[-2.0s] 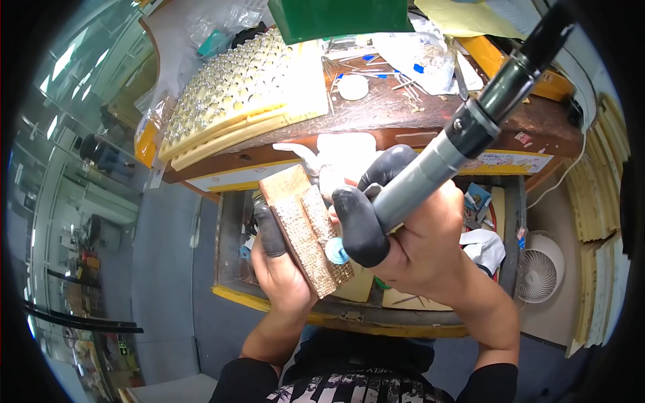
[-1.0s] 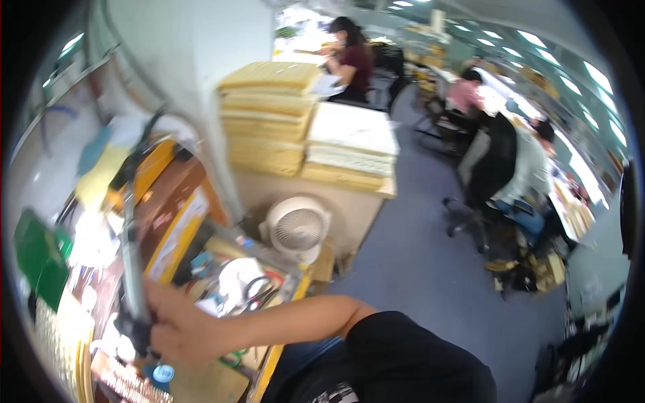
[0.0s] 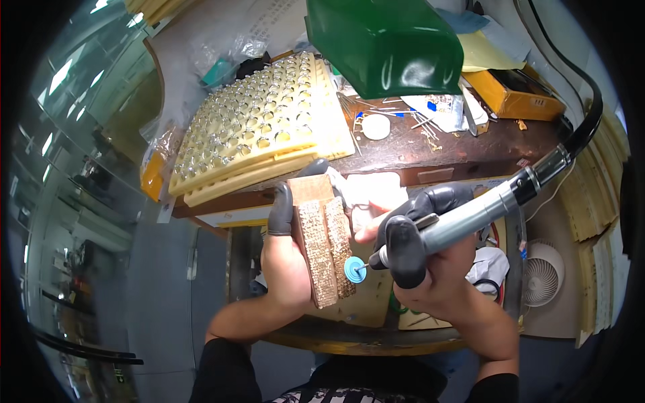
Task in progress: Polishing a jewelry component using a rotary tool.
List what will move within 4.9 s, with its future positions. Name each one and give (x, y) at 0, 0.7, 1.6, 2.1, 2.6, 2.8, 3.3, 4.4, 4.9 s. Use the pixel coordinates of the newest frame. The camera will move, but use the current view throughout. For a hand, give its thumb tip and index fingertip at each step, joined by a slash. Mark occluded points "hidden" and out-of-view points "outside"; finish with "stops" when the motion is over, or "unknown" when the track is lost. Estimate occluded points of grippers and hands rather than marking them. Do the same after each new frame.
grey rotary handpiece with blue polishing disc: (474, 215) (465, 216) (461, 216) (459, 214) (460, 214) (460, 211) (462, 216) stops
right hand: (376, 229)/(385, 241) (379, 221)/(380, 224) (373, 223)/(368, 226) (373, 220)/(368, 231) (373, 220)/(367, 228) (373, 221)/(367, 229) (378, 224)/(366, 220) stops

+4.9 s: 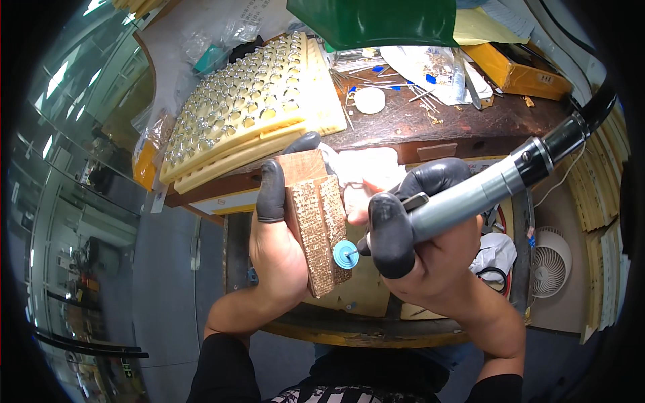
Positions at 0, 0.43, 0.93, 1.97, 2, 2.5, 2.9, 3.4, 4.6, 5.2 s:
grey rotary handpiece with blue polishing disc: (468, 197) (466, 197) (468, 195) (485, 188) (487, 183) (483, 178) (480, 181) (478, 179) (462, 176) (456, 173)
left hand: (256, 167)/(312, 140) (255, 168)/(310, 145) (251, 167)/(312, 140) (252, 170)/(315, 147) (258, 170)/(316, 144) (269, 168)/(321, 141) (270, 171)/(327, 139) (266, 173)/(327, 138) (255, 165)/(310, 142) (255, 166)/(313, 143)
right hand: (372, 202)/(364, 201) (371, 199)/(370, 206) (375, 200)/(368, 205) (391, 196)/(389, 202) (395, 194)/(391, 203) (385, 191)/(398, 188) (380, 194)/(397, 187) (380, 188)/(385, 192) (359, 204)/(385, 203) (354, 201)/(381, 204)

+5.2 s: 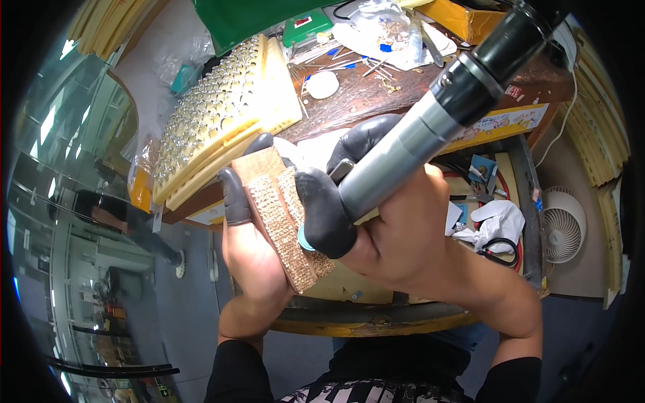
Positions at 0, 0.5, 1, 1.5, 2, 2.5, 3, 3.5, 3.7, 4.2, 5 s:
grey rotary handpiece with blue polishing disc: (415, 139) (420, 139) (414, 141) (426, 138) (421, 141) (427, 140) (430, 153) (432, 149) (439, 145) (436, 144) (431, 150)
right hand: (304, 191)/(336, 188) (310, 196)/(342, 185) (312, 193)/(341, 194) (315, 192)/(342, 192) (311, 190)/(339, 193) (319, 190)/(345, 182) (323, 188)/(346, 188) (323, 195)/(347, 194) (328, 191)/(349, 194) (321, 186)/(344, 192) (322, 193)/(347, 191)

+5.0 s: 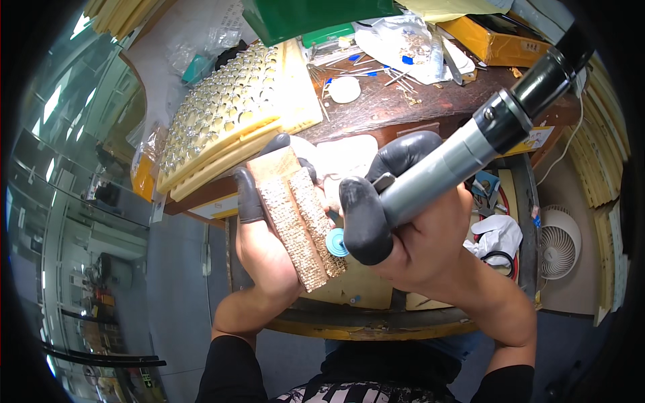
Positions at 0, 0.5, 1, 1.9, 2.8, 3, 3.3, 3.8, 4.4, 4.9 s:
grey rotary handpiece with blue polishing disc: (450, 164) (457, 160) (456, 161) (457, 168) (457, 166) (462, 165) (462, 164) (453, 164) (464, 162) (464, 165)
left hand: (228, 173)/(283, 138) (229, 173)/(289, 144) (230, 173)/(284, 139) (224, 174)/(289, 143) (216, 176)/(292, 147) (218, 174)/(296, 147) (220, 175)/(298, 149) (223, 175)/(290, 143) (236, 178)/(294, 134) (222, 173)/(289, 141)
right hand: (344, 197)/(368, 197) (347, 189)/(366, 186) (347, 193)/(366, 196) (355, 191)/(362, 188) (354, 192)/(361, 181) (354, 194)/(361, 184) (351, 193)/(359, 182) (352, 186)/(362, 184) (356, 187)/(360, 187) (354, 189)/(362, 190)

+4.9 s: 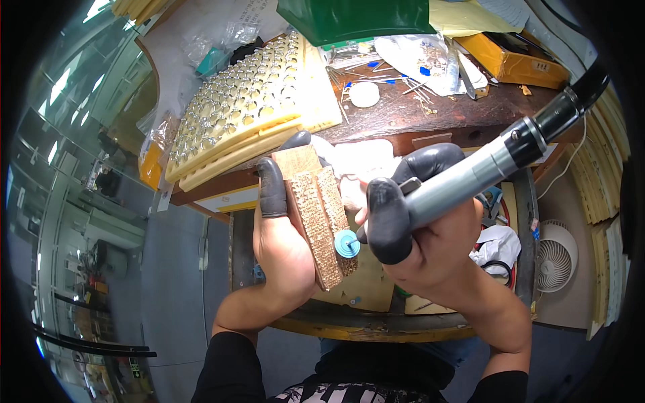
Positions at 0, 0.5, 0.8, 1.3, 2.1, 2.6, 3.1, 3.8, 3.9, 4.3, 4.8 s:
grey rotary handpiece with blue polishing disc: (474, 173) (470, 169) (472, 169) (463, 170) (464, 174) (459, 173) stops
right hand: (371, 190)/(377, 191) (370, 185)/(376, 189) (372, 184)/(380, 189) (368, 191)/(385, 192) (367, 195)/(384, 194) (360, 193)/(381, 192) (357, 195)/(383, 185) (357, 205)/(387, 188) (358, 206)/(385, 190) (361, 199)/(383, 191) (363, 198)/(383, 192)

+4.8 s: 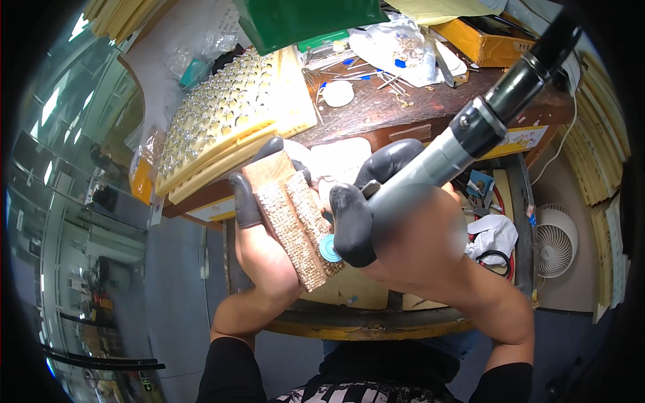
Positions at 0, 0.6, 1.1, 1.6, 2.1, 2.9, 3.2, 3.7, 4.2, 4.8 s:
grey rotary handpiece with blue polishing disc: (434, 164) (456, 169) (462, 173) (464, 178) (463, 175) (452, 172) (444, 177) (440, 175) (434, 174) (436, 165)
right hand: (338, 199)/(358, 191) (353, 189)/(358, 187) (360, 200)/(361, 200) (371, 199)/(370, 209) (371, 197)/(368, 210) (358, 198)/(359, 202) (350, 197)/(353, 189) (347, 193)/(356, 188) (340, 205)/(359, 192) (344, 195)/(358, 188)

